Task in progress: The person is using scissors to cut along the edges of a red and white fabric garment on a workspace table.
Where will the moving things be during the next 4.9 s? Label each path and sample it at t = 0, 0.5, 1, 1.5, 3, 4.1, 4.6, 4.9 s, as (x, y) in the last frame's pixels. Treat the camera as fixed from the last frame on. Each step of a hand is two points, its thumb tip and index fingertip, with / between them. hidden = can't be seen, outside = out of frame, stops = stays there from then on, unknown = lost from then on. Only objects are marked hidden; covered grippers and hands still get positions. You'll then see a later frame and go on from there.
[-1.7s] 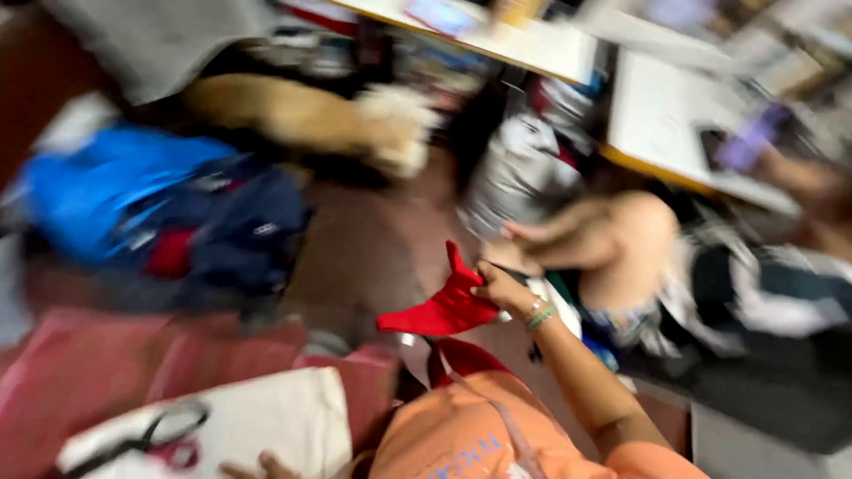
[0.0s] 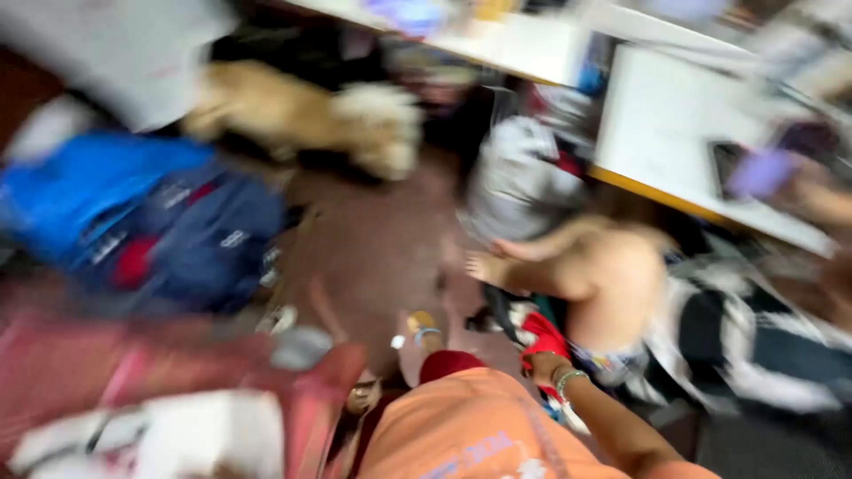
scissors with pink and black handles: (101, 448) (101, 448) (9, 446) (42, 401) (4, 335) stops
red and white garment: (180, 436) (180, 436) (180, 436) (180, 436) outside outside outside outside
left hand: (237, 444)/(191, 440) (269, 451)/(249, 435) outside outside outside (147, 436)/(142, 440) (146, 430)/(137, 432) (147, 435)/(134, 434)
right hand: (523, 371)/(518, 361) (247, 358)/(240, 356) outside/(20, 472) (46, 408)/(11, 418) (145, 432)/(133, 421) (166, 433)/(161, 421) (109, 412)/(104, 408) (110, 448)/(107, 452)

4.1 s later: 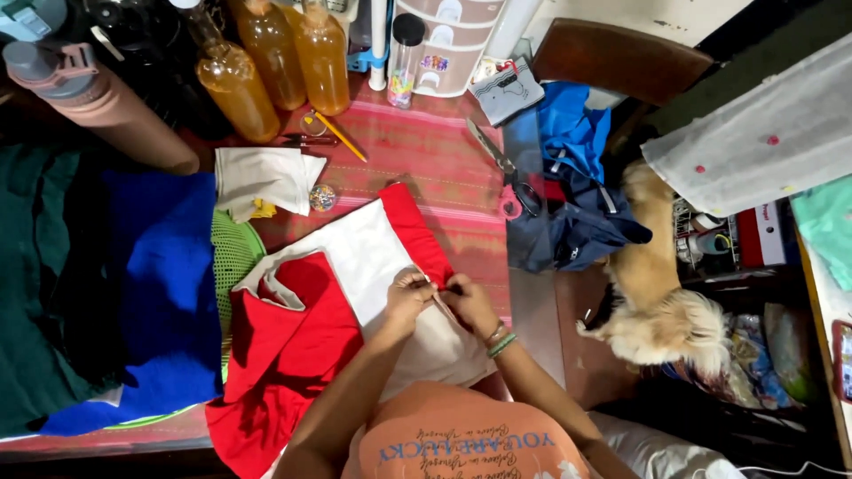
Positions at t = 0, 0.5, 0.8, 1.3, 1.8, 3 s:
red and white garment: (349, 319) (353, 303) (351, 310) (348, 314) (357, 284) (388, 305)
left hand: (437, 281)/(430, 275) (440, 278)/(434, 269) (439, 282)/(438, 272) (443, 282)/(438, 276) (438, 276)/(436, 274) (415, 346)/(384, 316)
right hand: (436, 292)/(442, 284) (471, 262)/(471, 256) (437, 264)/(431, 261) (411, 218)/(407, 213) (334, 189)/(324, 182) (506, 271)/(511, 262)

